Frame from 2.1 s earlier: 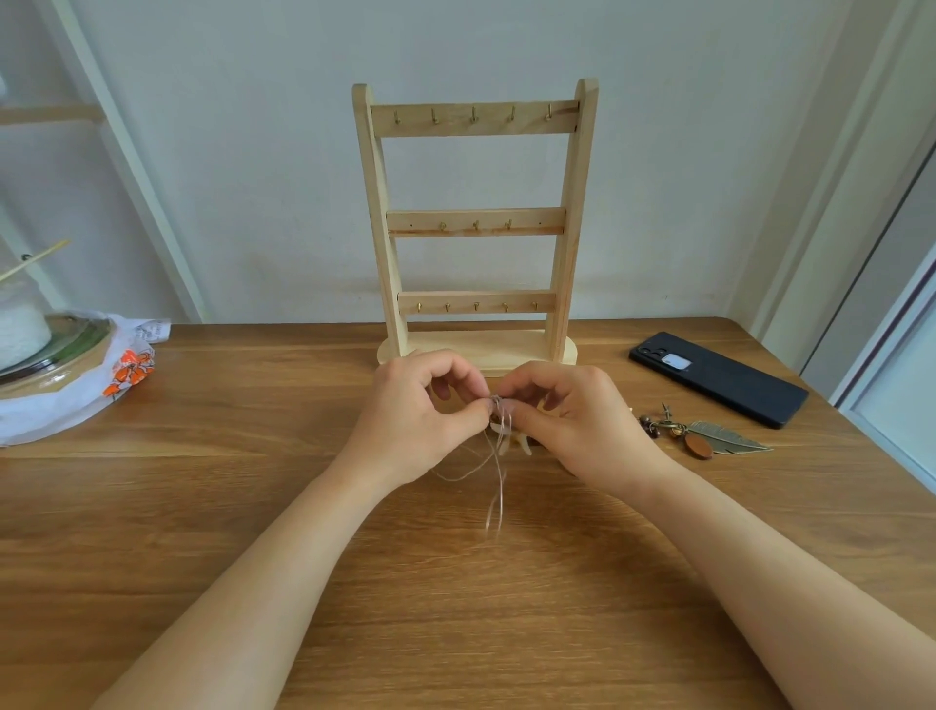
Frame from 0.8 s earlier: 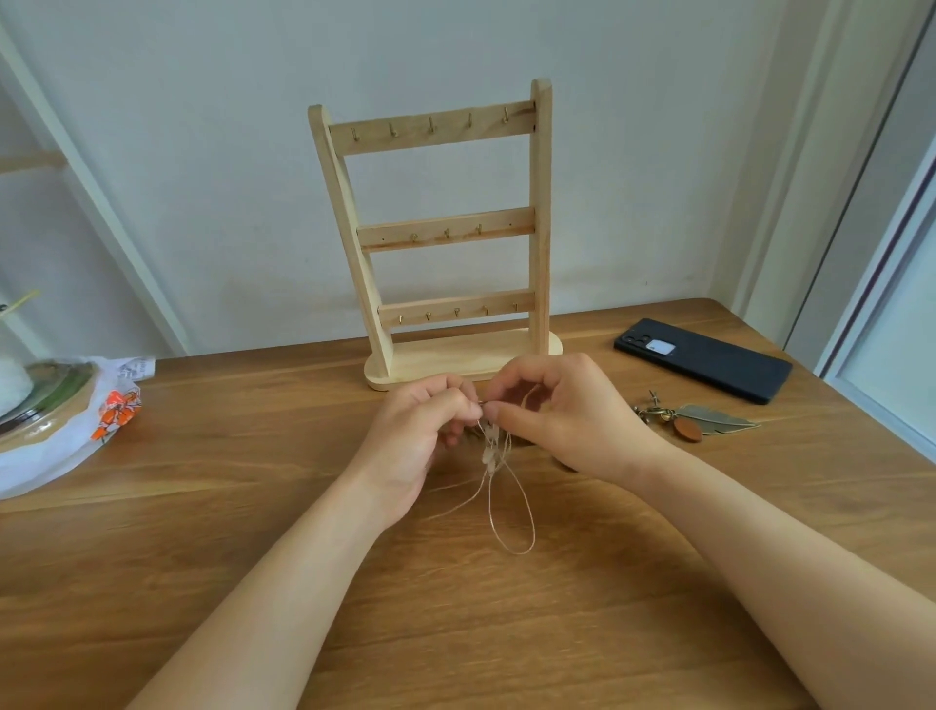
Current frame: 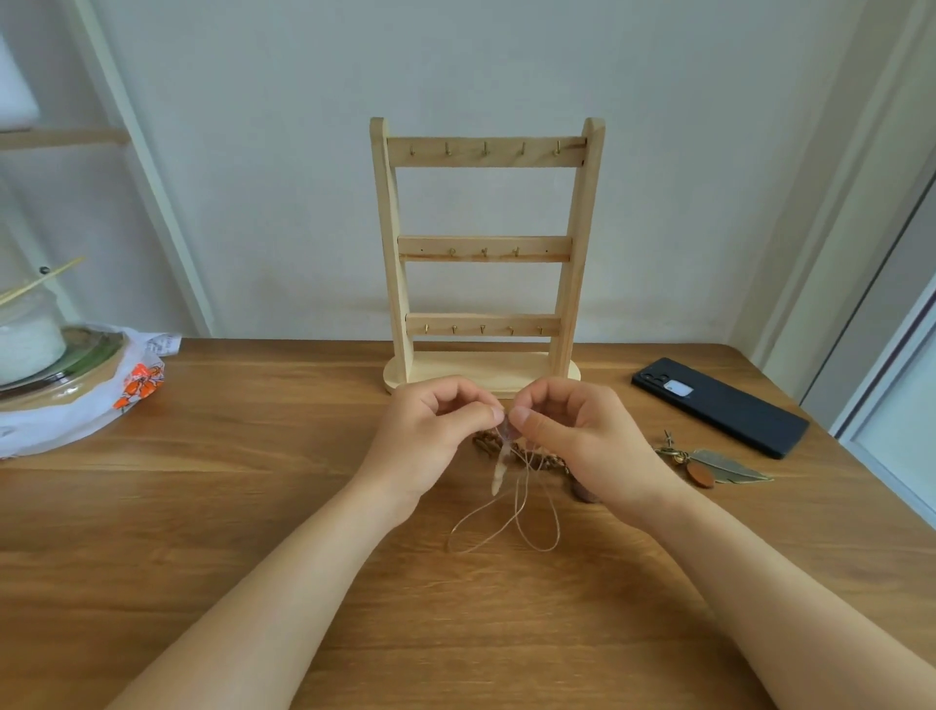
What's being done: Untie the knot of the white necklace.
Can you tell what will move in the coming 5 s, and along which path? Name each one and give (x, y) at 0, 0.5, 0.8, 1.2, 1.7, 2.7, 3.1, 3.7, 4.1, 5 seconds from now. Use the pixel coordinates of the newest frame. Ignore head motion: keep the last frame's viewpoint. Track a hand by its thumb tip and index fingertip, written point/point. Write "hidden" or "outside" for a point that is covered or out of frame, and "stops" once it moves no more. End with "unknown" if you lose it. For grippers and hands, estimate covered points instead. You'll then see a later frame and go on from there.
white cord necklace with pendant: (507, 447) (507, 443) (507, 443) (513, 436) (541, 382) (514, 405) (517, 413) (520, 390) (523, 401) (509, 413)
left hand: (495, 416)/(502, 419) (497, 411)/(500, 406) (485, 401)/(487, 419) (501, 406)/(515, 381) (360, 354)/(361, 372) (493, 412)/(501, 408) (487, 414)/(490, 436) (402, 364)/(401, 373) (495, 395)/(505, 383) (498, 414)/(500, 413)
right hand: (516, 409)/(511, 420) (504, 431)/(500, 427) (508, 427)/(509, 424) (520, 423)/(513, 416) (570, 387)/(562, 382) (536, 399)/(533, 389) (546, 400)/(543, 394) (553, 393)/(551, 383) (535, 402)/(532, 394) (516, 416)/(510, 410)

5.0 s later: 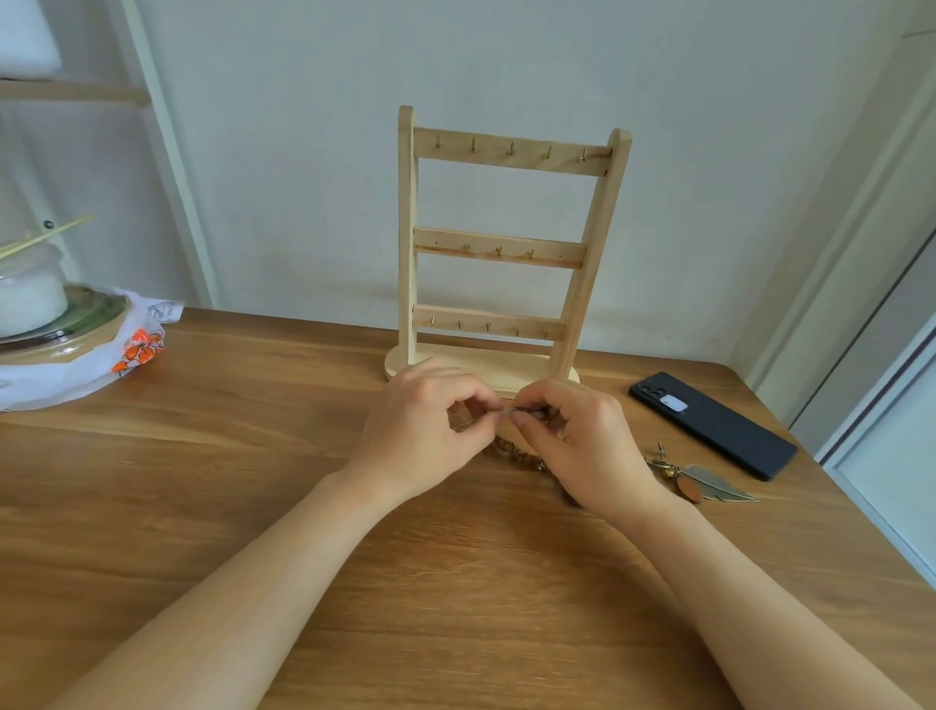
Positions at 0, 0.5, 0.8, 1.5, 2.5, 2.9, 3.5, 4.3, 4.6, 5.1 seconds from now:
white cord necklace with pendant: (510, 413) (505, 418) (510, 414) (506, 416) (502, 411) (501, 429) (501, 441) (531, 403) (521, 405) (513, 410)
left hand: (500, 413)/(501, 412) (493, 424)/(499, 419) (492, 425)/(505, 420) (476, 385)/(483, 410) (388, 306)/(367, 348) (401, 319)/(390, 353) (502, 426)/(470, 370) (432, 410)/(414, 324) (382, 374)/(387, 322) (493, 400)/(499, 394)
right hand: (517, 417)/(511, 410) (512, 421)/(501, 411) (520, 411)/(513, 403) (521, 414)/(519, 411) (518, 419)/(518, 418) (517, 449)/(522, 452) (517, 463)/(521, 470) (558, 390)/(543, 404) (541, 422)/(535, 413) (531, 416)/(526, 410)

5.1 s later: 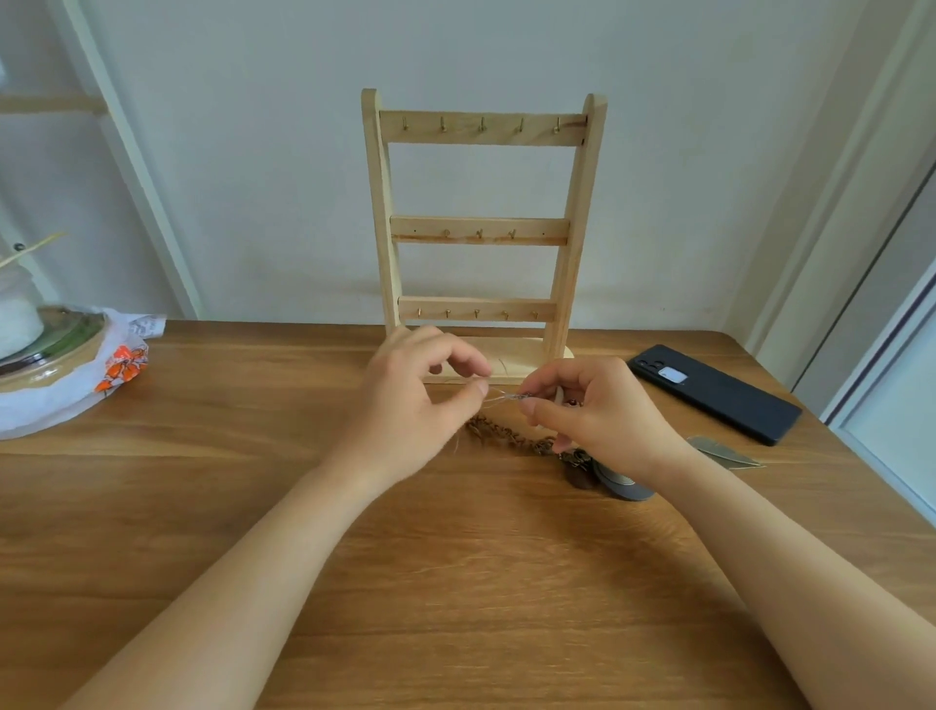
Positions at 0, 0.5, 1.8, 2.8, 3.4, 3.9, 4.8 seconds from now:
white cord necklace with pendant: (506, 397) (503, 399) (490, 423) (477, 428) (490, 419) (487, 419) (496, 408)
left hand: (484, 388)/(489, 381) (485, 403)/(495, 404) (487, 419)/(478, 421) (472, 426)/(470, 435) (487, 409)/(491, 411) (488, 412)/(496, 419) (466, 422)/(465, 432)
right hand: (525, 401)/(520, 396) (518, 401)/(510, 401) (501, 418)/(495, 417) (493, 419)/(483, 416) (502, 413)/(500, 412) (504, 415)/(503, 412) (519, 398)/(514, 392)

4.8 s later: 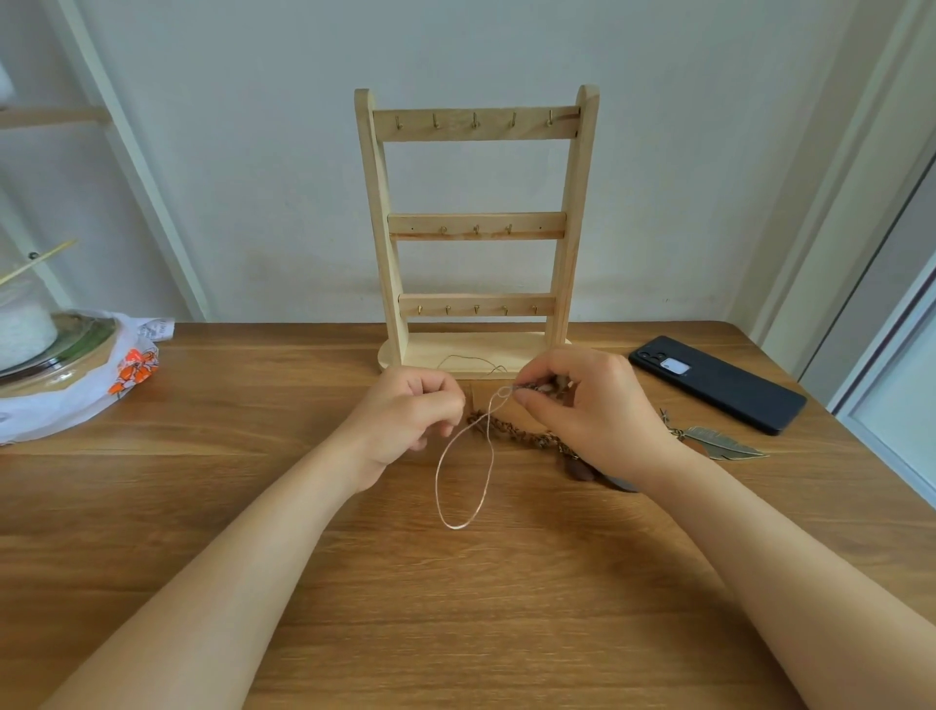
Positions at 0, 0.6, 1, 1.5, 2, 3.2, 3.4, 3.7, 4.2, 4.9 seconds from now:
white cord necklace with pendant: (494, 403) (486, 402) (486, 404) (497, 399) (516, 370) (489, 400) (498, 395) (496, 396) stops
left hand: (465, 416)/(463, 426) (486, 395)/(488, 399) (488, 405)/(485, 410) (499, 392)/(495, 405) (367, 314)/(356, 340) (477, 380)/(479, 388) (490, 398)/(486, 405) (482, 396)/(490, 392) (486, 398)/(494, 396) (489, 406)/(490, 400)
right hand: (517, 392)/(512, 386) (501, 406)/(500, 401) (502, 406)/(500, 400) (511, 394)/(511, 385) (547, 379)/(545, 374) (512, 398)/(508, 392) (514, 395)/(508, 390) (511, 404)/(503, 399) (507, 405)/(497, 399) (503, 405)/(492, 407)

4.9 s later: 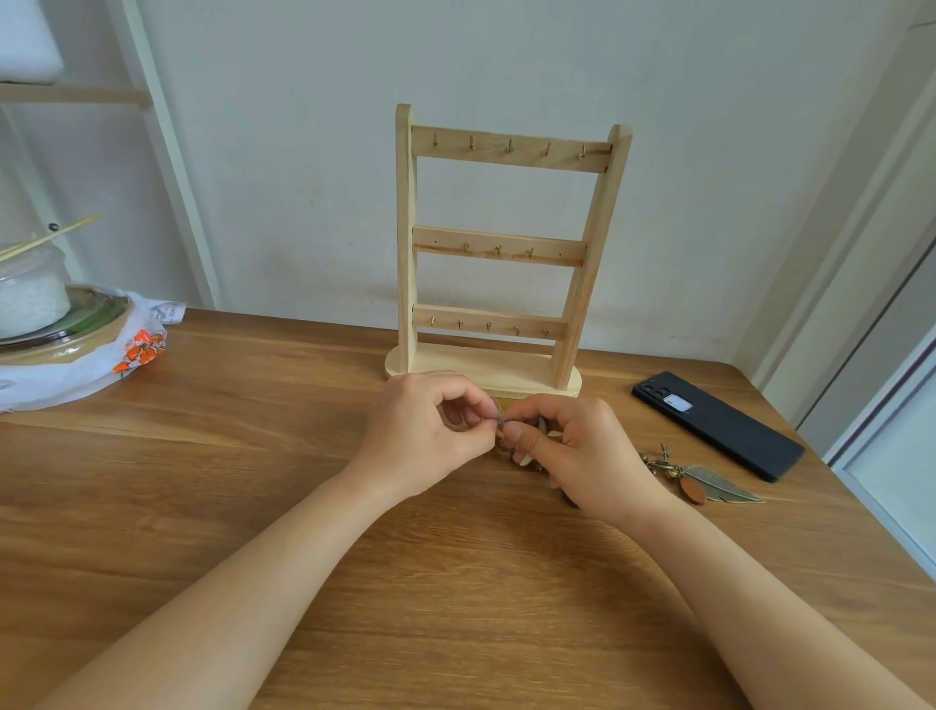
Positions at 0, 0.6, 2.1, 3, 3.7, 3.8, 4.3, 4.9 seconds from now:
white cord necklace with pendant: (502, 423) (489, 432) (503, 424) (503, 403) (493, 421) (497, 424) (506, 423) (534, 392)
left hand: (495, 426)/(497, 419) (477, 424)/(472, 430) (496, 410)/(503, 416) (413, 350)/(389, 361) (441, 380)/(427, 339) (441, 381)/(440, 340) (499, 422)/(508, 421) (398, 356)/(393, 356)
right hand: (510, 425)/(498, 426) (501, 436)/(491, 428) (516, 420)/(507, 415) (538, 408)/(529, 402) (516, 421)/(512, 418) (517, 421)/(513, 419) (513, 425)/(508, 419) (558, 404)/(560, 400)

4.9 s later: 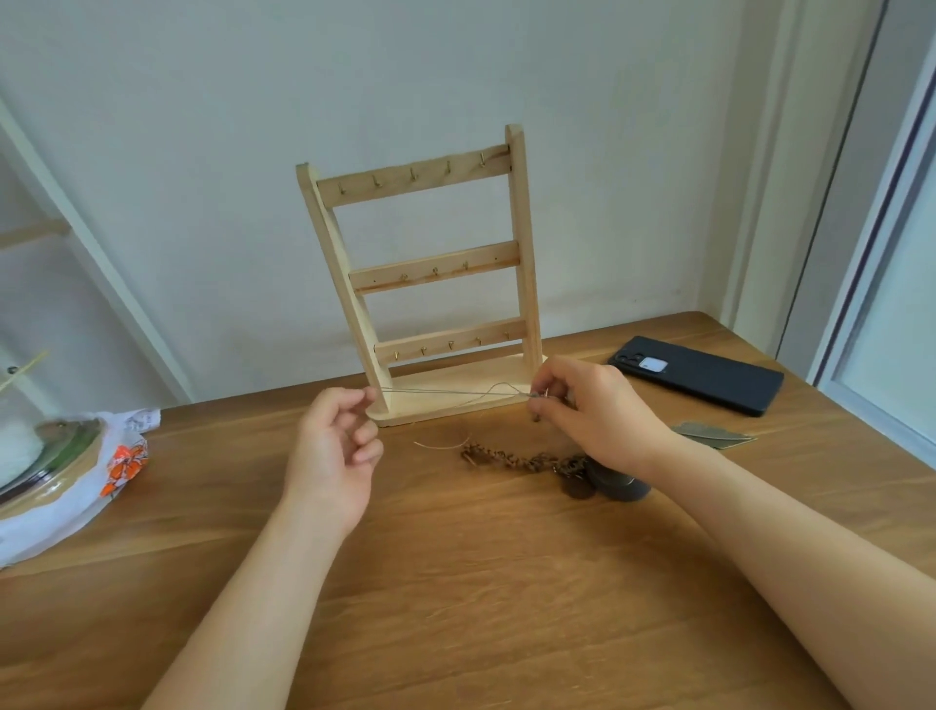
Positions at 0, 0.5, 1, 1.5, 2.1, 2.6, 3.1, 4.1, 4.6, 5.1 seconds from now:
white cord necklace with pendant: (505, 394) (504, 409) (488, 429) (477, 430) (484, 441) (475, 450) (479, 453) (480, 444) (488, 447) (500, 416)
left hand: (365, 398)/(358, 400) (391, 393)/(388, 377) (480, 428)/(489, 433) (459, 411)/(474, 402) (479, 445)/(477, 441) (463, 447)/(464, 460) (470, 444)/(469, 456) (474, 428)/(481, 440) (479, 432)/(485, 446) (486, 415)/(486, 421)
right hand: (531, 398)/(532, 394) (522, 407)/(523, 408) (500, 425)/(500, 420) (498, 424)/(492, 416) (490, 438)/(486, 434) (486, 443)/(478, 437) (487, 451)/(487, 452) (483, 438)/(481, 434) (496, 425)/(491, 432) (500, 394)/(497, 408)

